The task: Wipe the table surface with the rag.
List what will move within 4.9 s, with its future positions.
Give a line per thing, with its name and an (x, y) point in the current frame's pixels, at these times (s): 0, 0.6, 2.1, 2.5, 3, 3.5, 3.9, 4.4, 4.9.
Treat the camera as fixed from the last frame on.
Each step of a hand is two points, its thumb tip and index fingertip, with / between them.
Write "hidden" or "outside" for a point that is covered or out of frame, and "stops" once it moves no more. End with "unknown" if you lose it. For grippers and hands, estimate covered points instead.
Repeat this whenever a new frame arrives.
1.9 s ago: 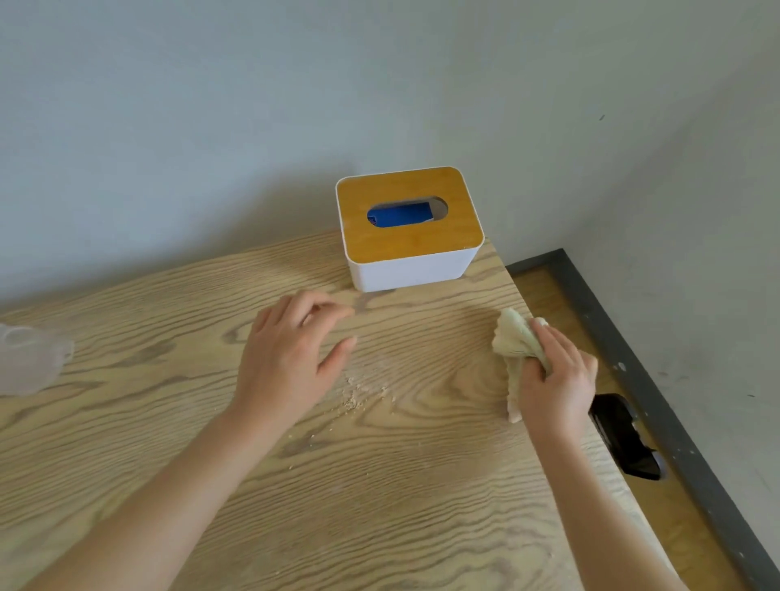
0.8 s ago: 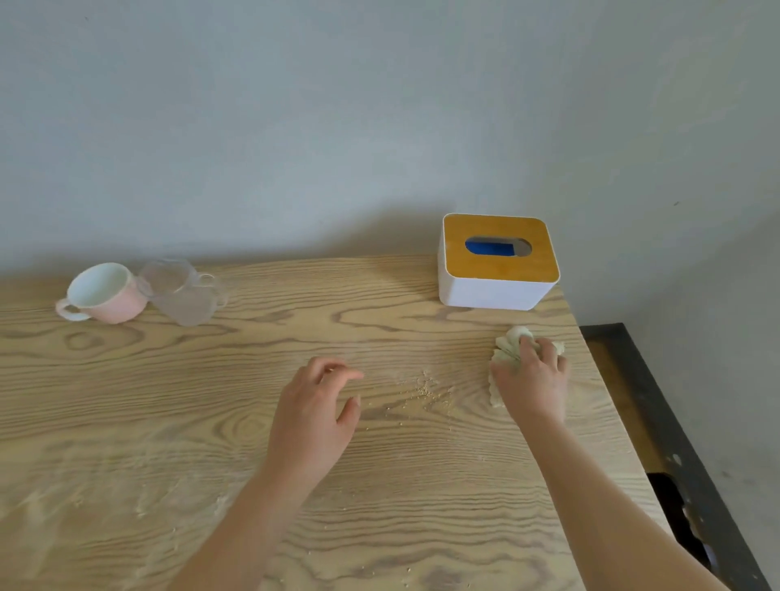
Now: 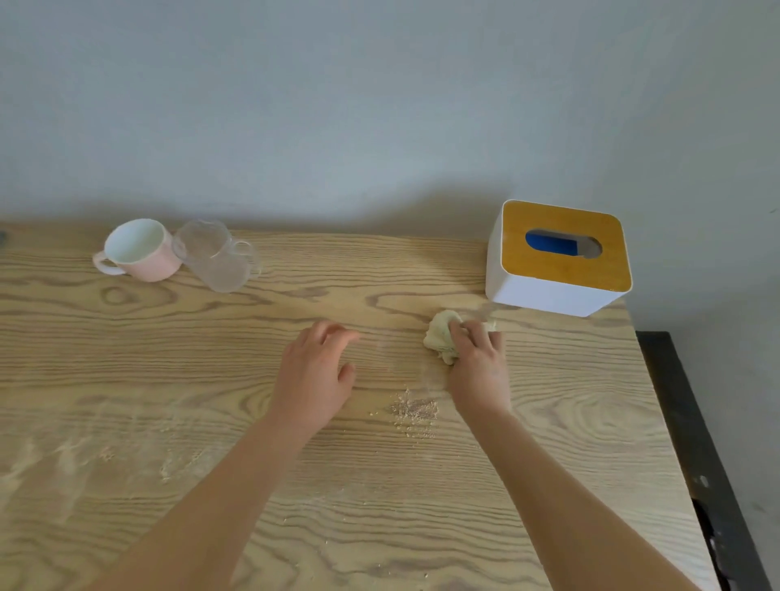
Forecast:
pale green rag: (448, 335) (387, 318) (304, 391) (485, 363) (476, 377) (484, 425) (584, 441) (479, 492) outside
left hand: (350, 364)/(356, 334) (296, 352)/(305, 326) (265, 389)/(279, 361) (293, 403)/(312, 374) (325, 417)/(344, 391) (390, 429)/(410, 401) (428, 431)/(449, 406) (450, 473)/(476, 451) (447, 521)/(480, 504)
right hand: (465, 367)/(456, 325) (413, 344)/(391, 309) (330, 402)/(303, 373) (494, 389)/(500, 352) (493, 402)/(491, 358) (478, 453)/(493, 413) (601, 471)/(609, 427) (485, 524)/(484, 473) outside

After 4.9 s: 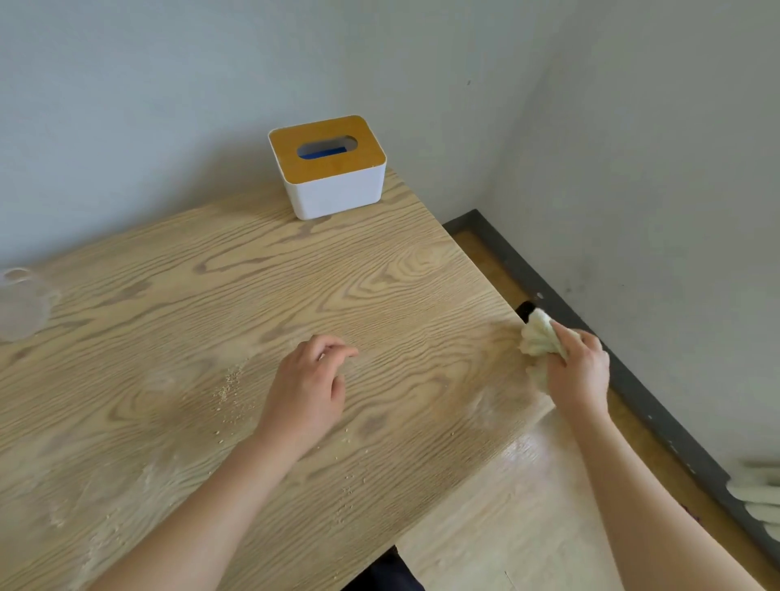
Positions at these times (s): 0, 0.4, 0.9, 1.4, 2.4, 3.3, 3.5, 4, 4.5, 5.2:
pale green rag: (541, 339) (422, 402) (510, 374) (378, 378) (397, 317) (244, 364) (252, 323) (197, 357) (242, 294) (188, 314)
left hand: (334, 379)/(351, 354) (336, 405)/(351, 380) (298, 419)/(316, 392) (287, 418)/(302, 391) (220, 399)/(229, 366) (157, 403)/(157, 370) (143, 397)/(144, 364) (125, 402)/(121, 369) (69, 435)/(75, 394) (26, 472)/(44, 418)
right hand: (556, 354)/(555, 323) (407, 425)/(424, 395) (508, 387)/(521, 374) (393, 401)/(390, 364) (403, 332)/(406, 306) (266, 377)/(242, 350) (272, 331)/(251, 303) (227, 369)/(192, 355) (267, 305)/(245, 277) (206, 319)/(187, 290)

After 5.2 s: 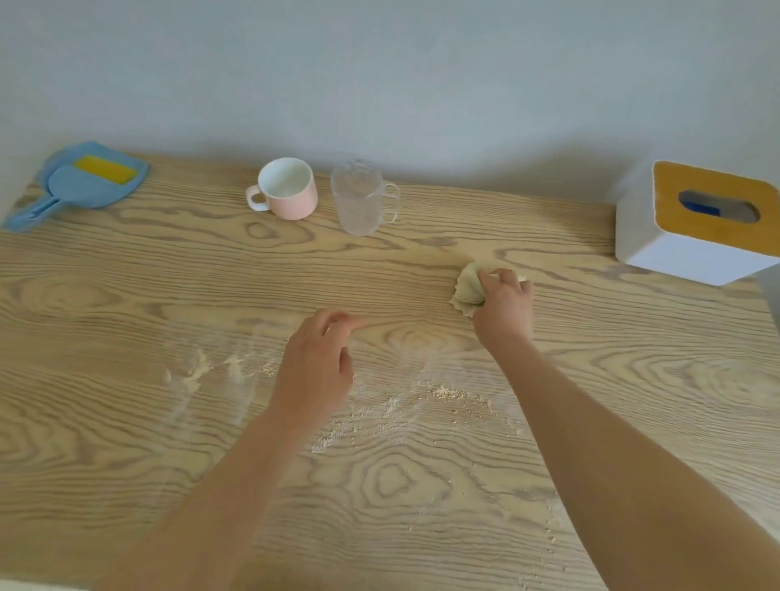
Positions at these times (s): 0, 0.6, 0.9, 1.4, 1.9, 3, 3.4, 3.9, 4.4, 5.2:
pale green rag: (474, 289) (602, 380) (558, 398) (575, 387) (469, 382) (590, 479) (578, 475) (616, 548) (495, 470) (507, 533)
left hand: (338, 348)/(366, 316) (371, 357)/(398, 328) (381, 368)/(410, 344) (366, 376)/(394, 353) (376, 387)/(405, 364) (442, 438)/(474, 422) (416, 439)/(446, 420) (447, 462)/(480, 442) (410, 442)/(438, 421) (410, 463)/(441, 441)
right hand: (489, 305)/(484, 268) (623, 408)/(631, 359) (574, 439)/(578, 389) (583, 414)/(597, 375) (497, 418)/(487, 362) (607, 512)/(619, 468) (573, 519)/(592, 476) (623, 588)/(633, 557) (500, 504)/(506, 476) (514, 553)/(560, 514)

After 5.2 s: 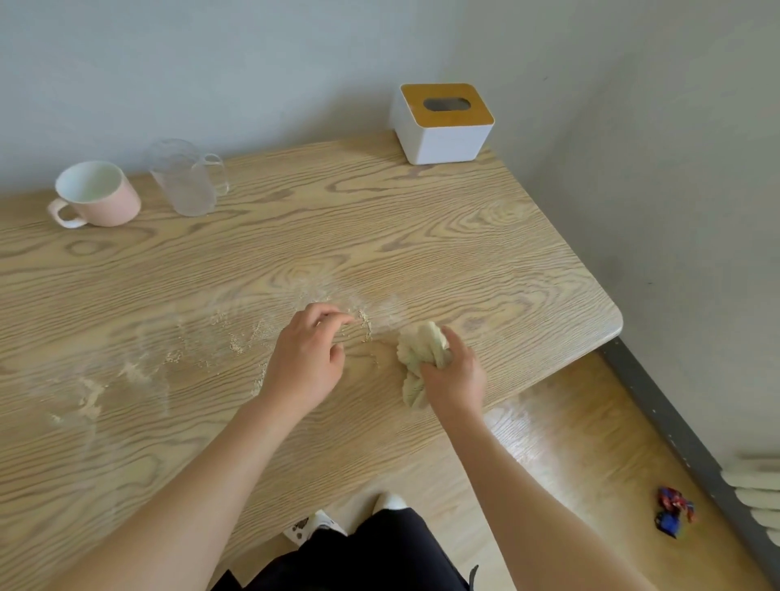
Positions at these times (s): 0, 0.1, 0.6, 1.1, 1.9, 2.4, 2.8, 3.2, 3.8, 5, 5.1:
pale green rag: (422, 357) (445, 346) (457, 388) (320, 398) (394, 349) (408, 304) (425, 275) (328, 306) (326, 266) (304, 241) (295, 245)
left hand: (334, 345)/(349, 317) (329, 344)/(342, 317) (319, 397)/(330, 367) (237, 399)/(250, 367) (280, 347)/(292, 320) (295, 328)/(304, 303) (291, 312)/(298, 285) (288, 307)/(293, 281) (241, 315)/(244, 287) (174, 337)/(174, 304) (167, 342)/(168, 308)
right hand: (430, 364)/(445, 325) (452, 349)/(473, 313) (463, 398)/(469, 385) (324, 401)/(337, 385) (400, 352)/(404, 330) (406, 321)/(415, 295) (431, 283)/(434, 258) (338, 314)/(332, 287) (339, 279)/(334, 249) (325, 249)/(313, 220) (306, 264)/(302, 232)

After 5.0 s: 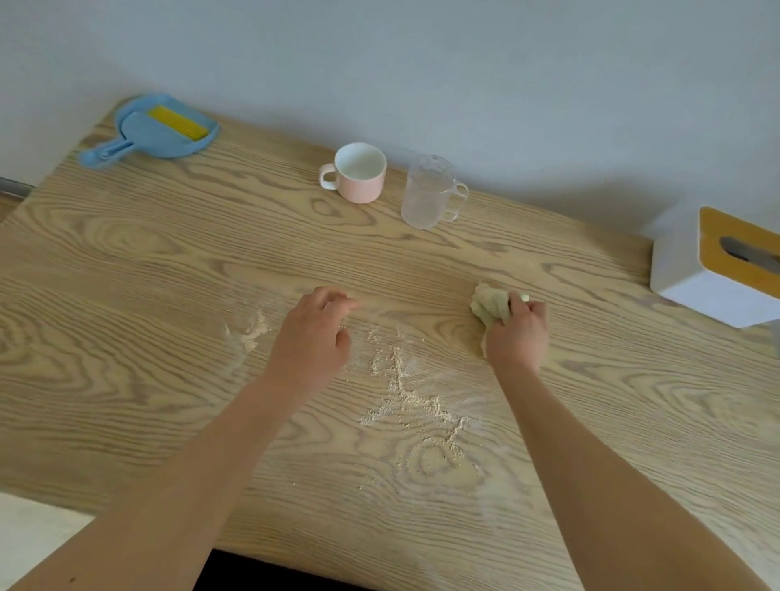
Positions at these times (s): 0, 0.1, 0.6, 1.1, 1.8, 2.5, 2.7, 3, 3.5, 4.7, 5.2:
pale green rag: (491, 306) (479, 304) (438, 276) (349, 314) (342, 305) (357, 310) (434, 272) (381, 275) (446, 333) (533, 417) (449, 365)
left hand: (339, 330)/(357, 301) (332, 331)/(350, 302) (314, 328)/(330, 299) (302, 318)/(320, 290) (303, 299)/(316, 272) (318, 294)/(333, 270) (294, 286)/(312, 261) (273, 290)/(292, 255) (315, 316)/(336, 286) (346, 356)/(372, 333) (359, 361)/(386, 339)
right hand: (507, 327)/(512, 292) (479, 329)/(494, 296) (455, 286)/(449, 257) (364, 321)/(351, 306) (356, 319)/(345, 296) (370, 322)/(364, 297) (443, 276)/(448, 251) (392, 290)/(385, 265) (454, 328)/(467, 303) (540, 428)/(561, 407) (450, 379)/(470, 351)

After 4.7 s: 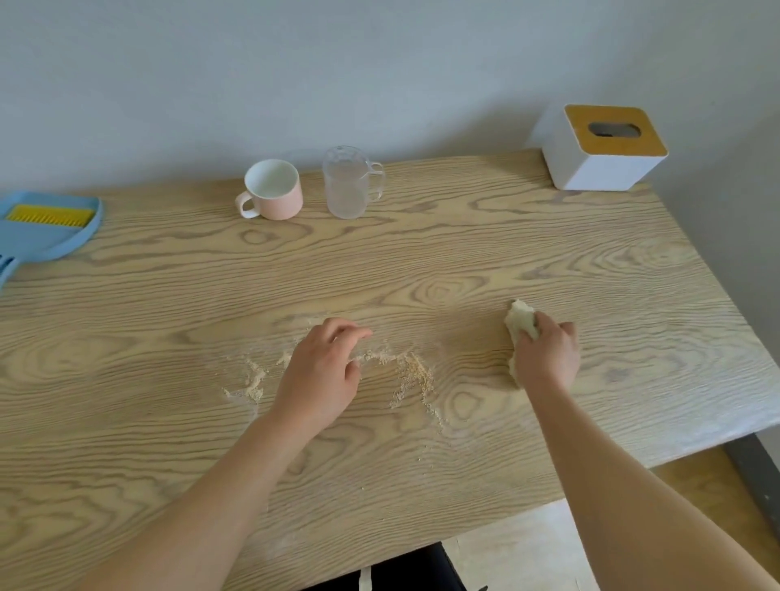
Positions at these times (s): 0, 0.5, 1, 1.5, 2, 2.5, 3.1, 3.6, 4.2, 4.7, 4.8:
pale green rag: (522, 330) (441, 322) (565, 414) (458, 391) (404, 422) (478, 354) (483, 297) (514, 301) (462, 308) (471, 269) (426, 286)
left hand: (354, 358)/(366, 327) (367, 356)/(380, 326) (404, 373)/(422, 346) (381, 377)/(398, 347) (354, 384)/(372, 354) (349, 368)/(363, 335) (396, 317)/(415, 289) (417, 303)/(430, 277) (384, 312)/(393, 289) (345, 311)/(349, 286) (335, 315)/(340, 288)
right hand: (531, 336)/(538, 312) (448, 333)/(453, 301) (570, 426)/(573, 406) (479, 383)/(484, 362) (426, 406)/(439, 391) (497, 337)/(506, 335) (516, 259)/(517, 264) (553, 275)/(552, 269) (472, 329)/(456, 300) (481, 289)/(475, 262) (445, 306)/(431, 277)

